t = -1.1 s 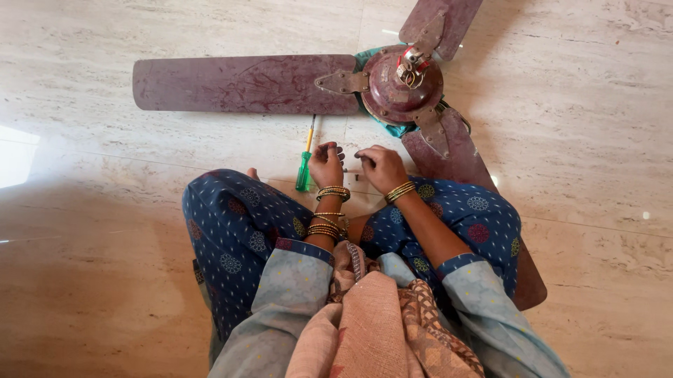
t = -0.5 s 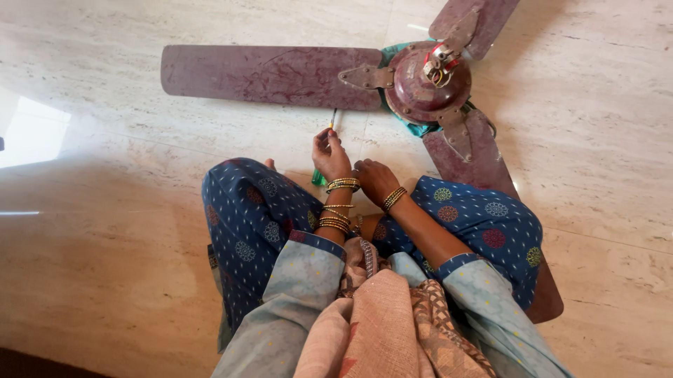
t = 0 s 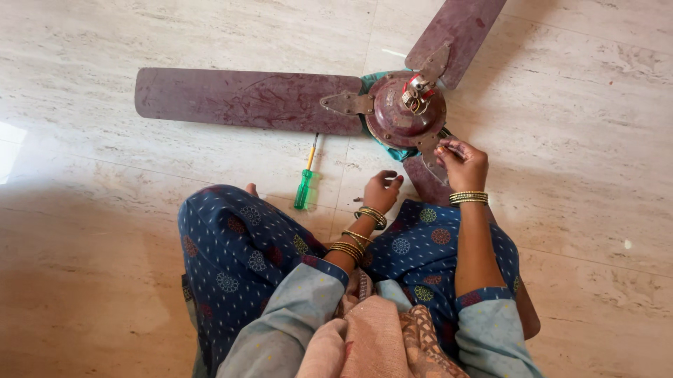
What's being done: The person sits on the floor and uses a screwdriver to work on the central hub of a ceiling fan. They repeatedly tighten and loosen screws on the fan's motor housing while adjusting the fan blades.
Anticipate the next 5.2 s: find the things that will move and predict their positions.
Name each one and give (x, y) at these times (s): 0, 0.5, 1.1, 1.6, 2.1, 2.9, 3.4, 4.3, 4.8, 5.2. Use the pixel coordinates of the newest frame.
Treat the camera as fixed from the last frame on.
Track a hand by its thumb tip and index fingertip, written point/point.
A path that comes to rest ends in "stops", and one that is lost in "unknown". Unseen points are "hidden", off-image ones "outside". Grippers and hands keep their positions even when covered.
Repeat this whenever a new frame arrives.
small metal screw: (439, 150) (430, 144) (423, 143) (421, 142) (419, 144) hidden hidden hidden hidden hidden
left hand: (400, 177)/(394, 176) (412, 181)/(410, 183) (411, 180)/(409, 181) (413, 179)/(411, 183) (413, 178)/(411, 182) (411, 180)/(409, 183) (406, 181)/(403, 178) (403, 189)/(396, 178) (381, 184)/(378, 181) (378, 183)/(376, 183)
right hand: (440, 148)/(439, 142) (432, 147)/(432, 142) (427, 146)/(427, 139) (425, 144)/(424, 137) (421, 145)/(420, 141) (414, 145)/(421, 141) (403, 143)/(416, 143) (407, 142)/(417, 142) stops

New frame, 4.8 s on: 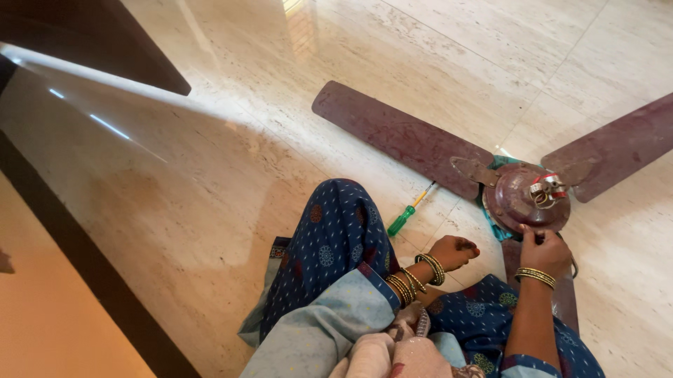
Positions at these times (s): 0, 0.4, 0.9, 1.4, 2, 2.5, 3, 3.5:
left hand: (479, 252)/(474, 250) (476, 250)/(471, 250) (475, 247)/(470, 247) (471, 248)/(470, 248) (469, 246)/(467, 247) (472, 250)/(470, 250) (473, 249)/(472, 249) (430, 185)/(429, 183)
right hand: (524, 227)/(533, 236) (528, 229)/(535, 233) (530, 227)/(537, 232) (532, 229)/(541, 231) (537, 229)/(536, 222) (532, 228)/(539, 231) (533, 225)/(544, 235) (469, 238)/(471, 233)

